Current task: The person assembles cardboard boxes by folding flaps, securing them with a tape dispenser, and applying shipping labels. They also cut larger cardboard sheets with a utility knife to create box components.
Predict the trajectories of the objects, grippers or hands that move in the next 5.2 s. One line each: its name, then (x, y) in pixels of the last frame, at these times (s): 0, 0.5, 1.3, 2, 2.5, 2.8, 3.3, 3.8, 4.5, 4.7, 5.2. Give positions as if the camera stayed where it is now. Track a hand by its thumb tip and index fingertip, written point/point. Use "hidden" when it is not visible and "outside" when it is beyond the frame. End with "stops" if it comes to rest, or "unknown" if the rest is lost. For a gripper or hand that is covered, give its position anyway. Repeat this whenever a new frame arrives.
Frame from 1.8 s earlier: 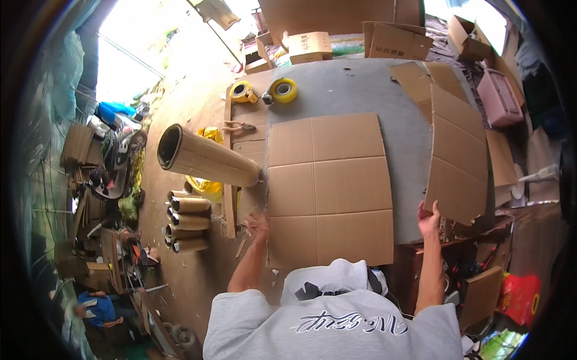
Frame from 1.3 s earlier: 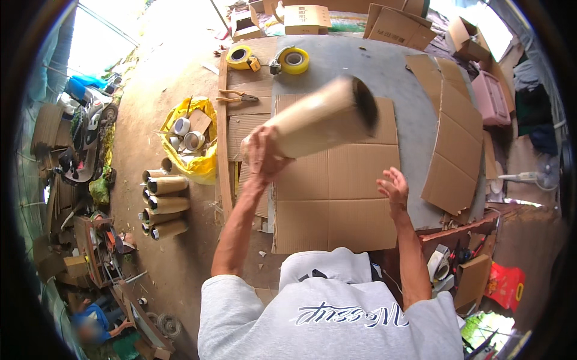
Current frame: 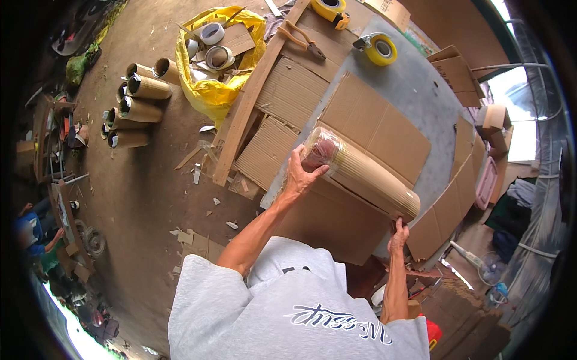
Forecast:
creased rectangular cardboard sheet: (347, 193) (347, 193) (353, 197) (339, 197) (341, 203) (356, 189) (351, 185) (345, 191) (352, 204) (357, 223) (351, 210)
cardboard-wrapped tube: (362, 175) (368, 170) (369, 180) (374, 214) stops
white tape dispenser: (382, 295) (382, 295) (382, 295) (382, 295) (382, 295) (382, 295) (382, 295) (382, 295) (382, 295) (382, 295) (380, 284)
left hand: (327, 168)/(305, 146) (325, 171)/(301, 146) (329, 169)/(303, 148) (285, 230)/(280, 232) (301, 233)/(303, 237) (351, 209)/(344, 209) (342, 178)/(336, 164) (328, 185)/(321, 174) (364, 206)/(375, 201) (365, 199)/(371, 189) (357, 194)/(364, 187)
right hand: (400, 219)/(399, 216) (394, 130)/(406, 110) (396, 134)/(406, 119) (376, 167)/(378, 160) (372, 167)/(372, 164) (363, 184)/(368, 180) (364, 192)/(367, 179) (354, 205)/(365, 205) (369, 204)/(379, 200) (388, 236)/(399, 234) (376, 280)/(379, 285)

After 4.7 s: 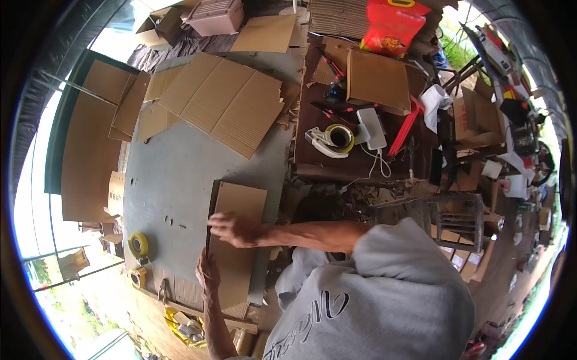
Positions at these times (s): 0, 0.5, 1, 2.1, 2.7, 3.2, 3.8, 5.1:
creased rectangular cardboard sheet: (234, 250) (237, 242) (227, 246) (201, 256) (206, 253) (210, 251) (220, 249) (226, 256)
white tape dispenser: (331, 140) (329, 139) (262, 220) (238, 256) (234, 254) (230, 256) (242, 256) (258, 264)
left hand: (211, 256)/(206, 248) (214, 258)/(209, 251) (220, 254)/(215, 254) (210, 253)/(215, 255) (206, 238)/(210, 240) (196, 233)/(200, 235) (214, 233)/(211, 237) (231, 258)/(217, 248)
right hand: (221, 237)/(212, 230) (323, 152)/(329, 142) (266, 235)/(262, 225) (240, 269)/(241, 258) (228, 261)/(242, 257) (222, 259)/(237, 261) (233, 256)/(247, 262) (250, 267)/(267, 268)

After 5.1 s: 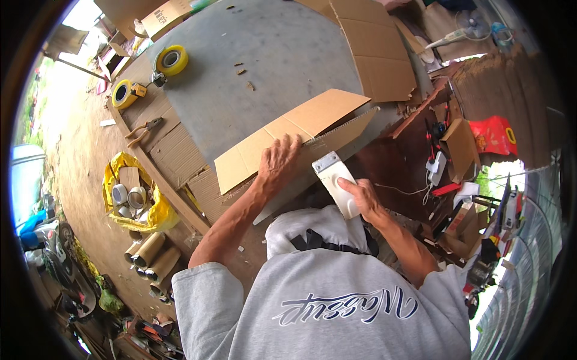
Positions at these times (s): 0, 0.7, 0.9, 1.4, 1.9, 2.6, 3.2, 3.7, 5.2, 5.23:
creased rectangular cardboard sheet: (293, 151) (292, 150) (294, 149) (295, 151) (293, 152) (299, 152) (297, 151) (297, 150) (310, 137) (310, 137)
white tape dispenser: (337, 184) (327, 175) (324, 174) (325, 179) (323, 180) (334, 184) (324, 176) (325, 193) (366, 147) (365, 147)
left hand: (295, 157)/(296, 137) (306, 152)/(308, 128) (310, 149)/(311, 128) (313, 142)/(309, 128) (310, 141)/(304, 136) (302, 149)/(329, 133) (310, 149)/(328, 136) (309, 147)/(326, 134) (330, 96)/(330, 99) (330, 97)/(329, 100)
right hand: (342, 181)/(339, 193) (326, 162)/(329, 177) (324, 168)/(323, 176) (326, 174)/(327, 186) (325, 173)/(322, 184) (336, 179)/(343, 195) (321, 167)/(322, 173) (312, 186)/(312, 183) (375, 145)/(369, 160) (374, 144)/(369, 160)

